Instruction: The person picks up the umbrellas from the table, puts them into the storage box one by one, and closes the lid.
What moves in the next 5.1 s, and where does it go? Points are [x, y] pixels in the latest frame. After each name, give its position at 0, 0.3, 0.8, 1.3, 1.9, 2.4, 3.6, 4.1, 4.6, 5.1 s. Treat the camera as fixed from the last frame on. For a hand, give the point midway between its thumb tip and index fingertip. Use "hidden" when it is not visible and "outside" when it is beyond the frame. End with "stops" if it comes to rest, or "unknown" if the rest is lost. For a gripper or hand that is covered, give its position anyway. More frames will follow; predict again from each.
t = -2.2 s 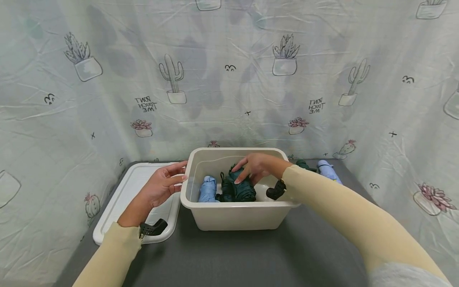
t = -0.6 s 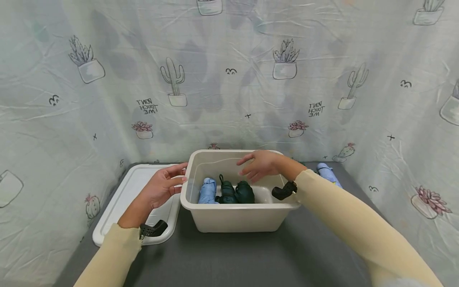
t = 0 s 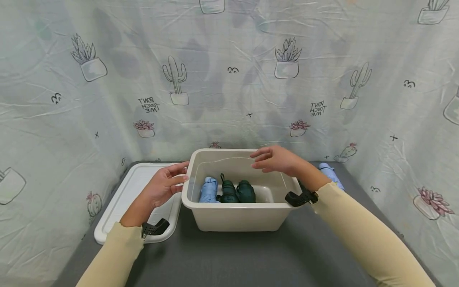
right hand: [250, 162] [264, 153] [292, 148] [312, 156] [323, 167] [323, 175] [323, 180] stops

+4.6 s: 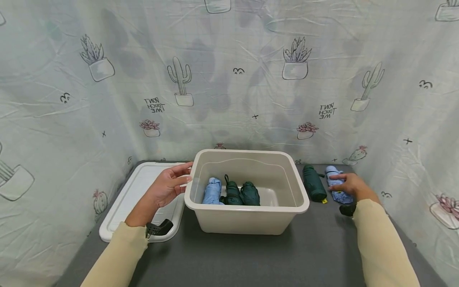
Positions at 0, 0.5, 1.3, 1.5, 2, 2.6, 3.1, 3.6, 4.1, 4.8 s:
light blue folded umbrella: [338, 186] [338, 186] [337, 192] [335, 193] [333, 192] [321, 185] [310, 175] [287, 171] [269, 179] [262, 186]
right hand: [330, 185] [331, 185] [331, 190] [329, 190] [326, 184] [315, 176] [301, 165] [278, 161] [260, 172] [252, 181]

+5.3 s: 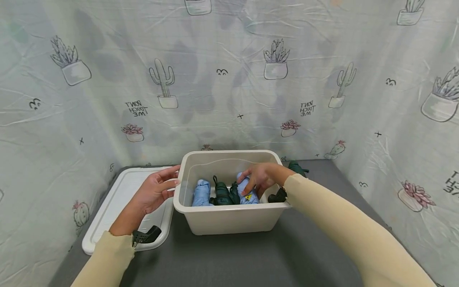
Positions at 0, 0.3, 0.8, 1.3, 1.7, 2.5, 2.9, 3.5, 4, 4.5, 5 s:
dark green folded umbrella with yellow tag: [296, 167] [296, 167] [296, 167] [296, 167] [296, 167] [296, 167] [296, 167] [300, 179] stops
right hand: [238, 190] [240, 190] [246, 184] [247, 170] [260, 156] [291, 150] [296, 163] [294, 171] [292, 176] stops

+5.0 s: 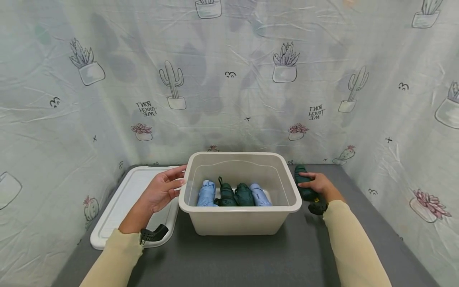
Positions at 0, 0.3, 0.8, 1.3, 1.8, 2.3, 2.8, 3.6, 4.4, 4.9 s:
dark green folded umbrella with yellow tag: [306, 183] [306, 183] [306, 183] [306, 187] [306, 193] [306, 191] [310, 188] [304, 178] [271, 172] [254, 174]
right hand: [299, 179] [299, 180] [298, 180] [299, 185] [297, 188] [297, 185] [301, 180] [297, 168] [263, 163] [246, 167]

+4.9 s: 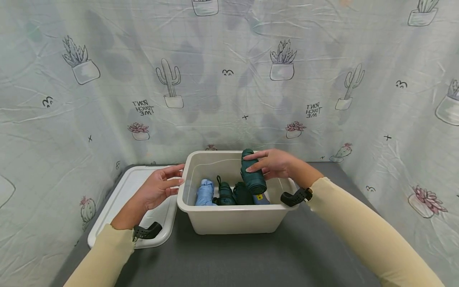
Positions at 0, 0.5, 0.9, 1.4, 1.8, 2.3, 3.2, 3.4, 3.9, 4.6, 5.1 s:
dark green folded umbrella with yellow tag: [252, 172] [245, 180] [241, 186] [236, 191] stops
left hand: [181, 173] [182, 173] [182, 173] [182, 173] [181, 173] [177, 171] [164, 170] [159, 171] [151, 179] [140, 189] [142, 192]
right hand: [244, 165] [235, 174] [231, 182] [232, 190] [233, 190] [236, 182] [258, 159] [265, 159] [276, 169] [285, 200] [287, 211]

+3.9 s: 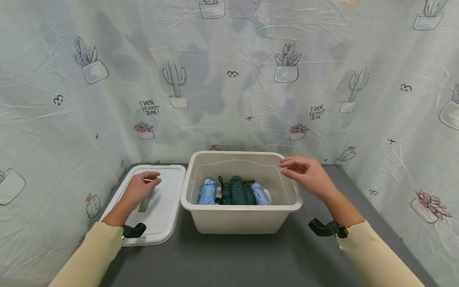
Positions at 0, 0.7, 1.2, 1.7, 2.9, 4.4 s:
white box lid with gray handle: [146, 200] [146, 200] [148, 197] [147, 197] [147, 198] [140, 181]
left hand: [156, 178] [145, 187] [146, 190] [145, 194] [147, 197] [141, 179]
right hand: [279, 170] [287, 201] [289, 212] [291, 213] [293, 211] unknown

